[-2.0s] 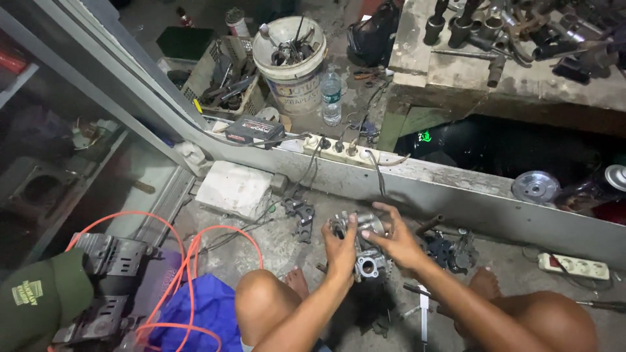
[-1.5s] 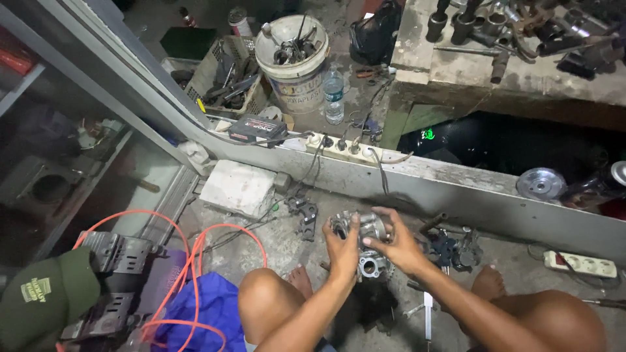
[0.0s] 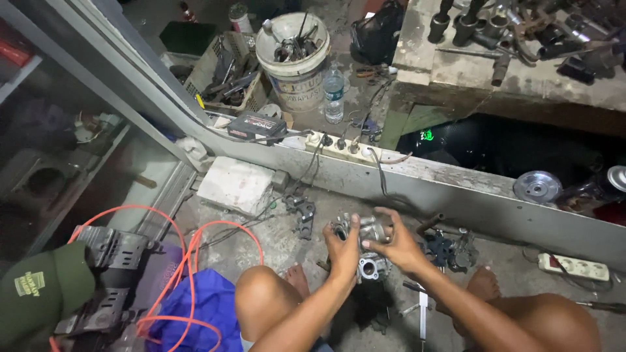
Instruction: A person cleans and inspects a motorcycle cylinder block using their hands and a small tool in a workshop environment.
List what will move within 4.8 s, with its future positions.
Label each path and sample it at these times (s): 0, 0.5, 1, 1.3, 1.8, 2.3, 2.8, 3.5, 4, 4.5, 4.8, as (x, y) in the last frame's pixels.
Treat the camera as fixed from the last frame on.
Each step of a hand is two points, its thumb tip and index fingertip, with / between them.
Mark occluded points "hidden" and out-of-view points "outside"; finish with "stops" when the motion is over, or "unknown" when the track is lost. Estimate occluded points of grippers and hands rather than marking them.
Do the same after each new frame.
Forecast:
small gray abrasive piece: (375, 235) (377, 235) (375, 231) (374, 235) (375, 238) (376, 225) (377, 224) (382, 227) (380, 223) (382, 220) (388, 229)
left hand: (359, 215)/(331, 224) (362, 211)/(336, 222) (360, 217)/(335, 226) (357, 214)/(333, 227) (355, 215)/(333, 222) (359, 202)/(328, 216) (355, 213)/(329, 225) (349, 211)/(329, 216) (351, 206)/(341, 210) (358, 210)/(342, 214) (345, 207)/(339, 209)
right hand: (363, 248)/(377, 209) (364, 250)/(371, 212) (364, 233)/(378, 210) (362, 246)/(376, 207) (364, 247)/(371, 207) (364, 231)/(377, 200) (367, 228)/(388, 215) (370, 230)/(374, 206) (376, 224)/(377, 213) (377, 222)/(379, 218) (376, 232)/(385, 225)

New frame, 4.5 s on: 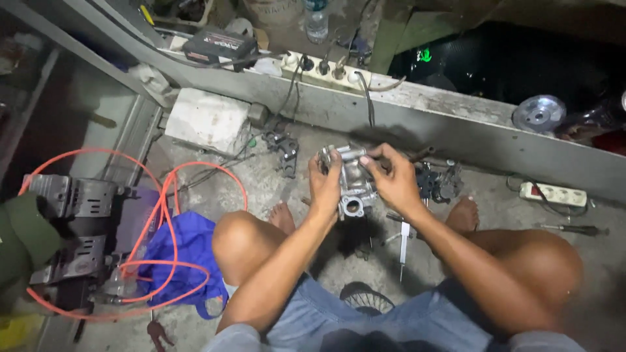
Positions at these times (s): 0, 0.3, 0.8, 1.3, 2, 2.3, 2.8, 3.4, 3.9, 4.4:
silver motorcycle cylinder block: (352, 179) (349, 175) (346, 164) (347, 165) (352, 183) (353, 184) (351, 187) (350, 186) (351, 188) (365, 202)
small gray abrasive piece: (370, 156) (376, 167) (384, 158) (365, 163) (369, 157) (365, 156) (361, 158) (357, 159) (364, 162) (367, 162)
left hand: (342, 147)/(326, 151) (329, 145)/(323, 146) (333, 166)/(319, 126) (360, 180)/(329, 129) (349, 159)/(333, 146) (351, 155)/(334, 147) (353, 148)/(339, 158) (346, 142)/(331, 159) (352, 141)/(342, 158) (377, 191)/(359, 158)
right hand: (364, 159)/(367, 154) (363, 170)/(373, 162) (370, 158)/(381, 156) (358, 168)/(361, 157) (369, 160)/(365, 160) (362, 160)/(369, 161) (361, 160)/(366, 161) (357, 161)/(356, 157) (362, 168)/(362, 158) (363, 169)/(393, 170)

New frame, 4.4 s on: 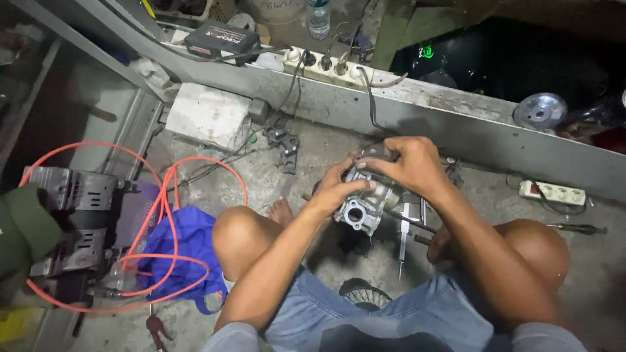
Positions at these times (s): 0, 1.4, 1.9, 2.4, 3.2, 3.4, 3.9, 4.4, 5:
silver motorcycle cylinder block: (366, 196) (360, 195) (372, 186) (365, 165) (361, 175) (363, 183) (361, 180) (359, 182) (360, 191)
small gray abrasive piece: (369, 156) (362, 163) (402, 132) (381, 158) (383, 157) (382, 160) (380, 161) (378, 162) (378, 169)
left hand: (378, 185)/(360, 153) (374, 189)/(352, 166) (378, 194)/(348, 140) (373, 182)/(333, 123) (372, 184)/(340, 128) (374, 191)/(347, 132) (370, 197)/(349, 133) (364, 197)/(346, 134) (375, 203)/(356, 139)
right hand: (364, 163)/(394, 165) (355, 169)/(382, 163) (397, 123)/(403, 147) (385, 163)/(384, 134) (378, 164)/(380, 155) (380, 162)/(378, 151) (375, 166)/(376, 164) (375, 167)/(376, 157) (379, 177)/(379, 159)

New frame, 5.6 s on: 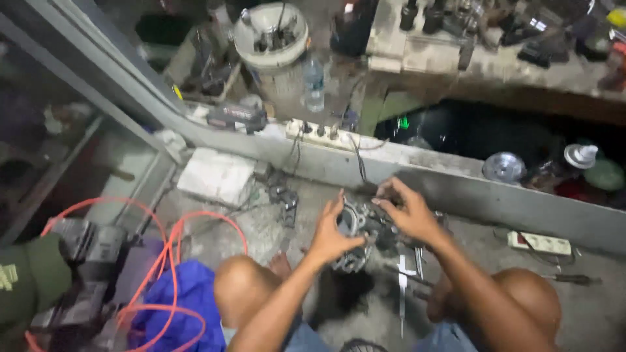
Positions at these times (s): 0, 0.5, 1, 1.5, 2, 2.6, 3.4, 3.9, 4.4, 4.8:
silver motorcycle cylinder block: (356, 233) (357, 247) (356, 248) (358, 248) (357, 250) (360, 238) (362, 255) (361, 259) (353, 255) (327, 231)
green plastic bottle: (385, 241) (385, 241) (385, 241) (385, 241) (385, 241) (385, 241) (385, 241) (385, 241) (385, 241) (399, 238)
small gray abrasive piece: (380, 196) (370, 216) (368, 215) (367, 215) (365, 215) (385, 198) (366, 217) (369, 221) (376, 214) hidden
left hand: (368, 238)/(344, 192) (372, 251)/(355, 203) (370, 249)/(354, 201) (370, 250)/(355, 206) (370, 254)/(356, 209) (366, 245)/(343, 196) (368, 259)/(363, 211) (368, 257)/(371, 219) (353, 250)/(352, 211) (319, 215)/(326, 215)
right hand: (379, 201)/(380, 191) (365, 221)/(370, 224) (367, 219)/(365, 216) (366, 219)/(363, 220) (366, 221)/(359, 206) (381, 194)/(387, 188) (356, 223)/(362, 224) (366, 230)/(359, 214) (378, 220)/(371, 207) (384, 236)/(387, 236)

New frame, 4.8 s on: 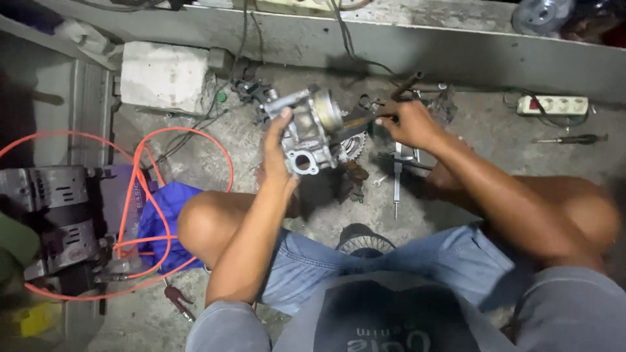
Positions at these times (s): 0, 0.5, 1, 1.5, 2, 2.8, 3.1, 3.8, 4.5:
silver motorcycle cylinder block: (306, 131) (317, 122) (316, 126) (325, 132) (325, 130) (323, 125) (322, 122) (330, 124) (319, 114)
green plastic bottle: (396, 125) (383, 127) (404, 124) (386, 141) (395, 151) (403, 143) (401, 138) (401, 151) (410, 149)
left hand: (291, 113)/(302, 109) (298, 99)/(308, 99) (300, 100)/(285, 94) (319, 115)/(286, 99) (315, 110)/(292, 100) (315, 106)/(292, 93) (317, 105)/(289, 89) (322, 105)/(297, 92) (300, 97)/(281, 99)
right hand: (377, 122)/(381, 120) (370, 134)/(389, 111) (387, 140)/(378, 89) (372, 168)/(371, 122) (369, 179)/(367, 131) (383, 166)/(381, 125) (385, 160)/(384, 123) (381, 174)/(381, 131) (385, 169)/(386, 125)

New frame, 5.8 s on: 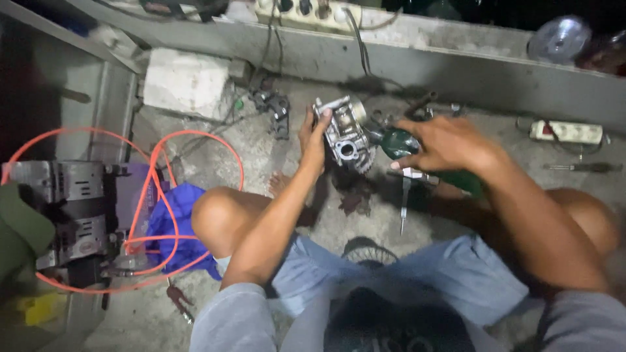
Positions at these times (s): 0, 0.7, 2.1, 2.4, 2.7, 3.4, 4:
silver motorcycle cylinder block: (343, 129) (334, 126) (350, 138) (340, 151) (341, 156) (343, 167) (337, 168)
green plastic bottle: (426, 159) (406, 132) (397, 144) hidden hidden hidden hidden
small gray abrasive piece: hidden hidden (397, 142) (368, 148) (357, 129) (358, 143) (358, 145)
left hand: (328, 109)/(309, 105) (318, 105)/(318, 102) (336, 113)/(320, 113) (329, 127)/(307, 115) (324, 133)/(307, 119) (340, 145)/(333, 130) (359, 139)/(357, 137)
right hand: (398, 171)/(399, 132) (389, 138)/(413, 121) (396, 145)/(392, 140) (360, 138)/(367, 122) (351, 135)/(366, 121) (347, 156)/(370, 143) (349, 157)/(358, 152)

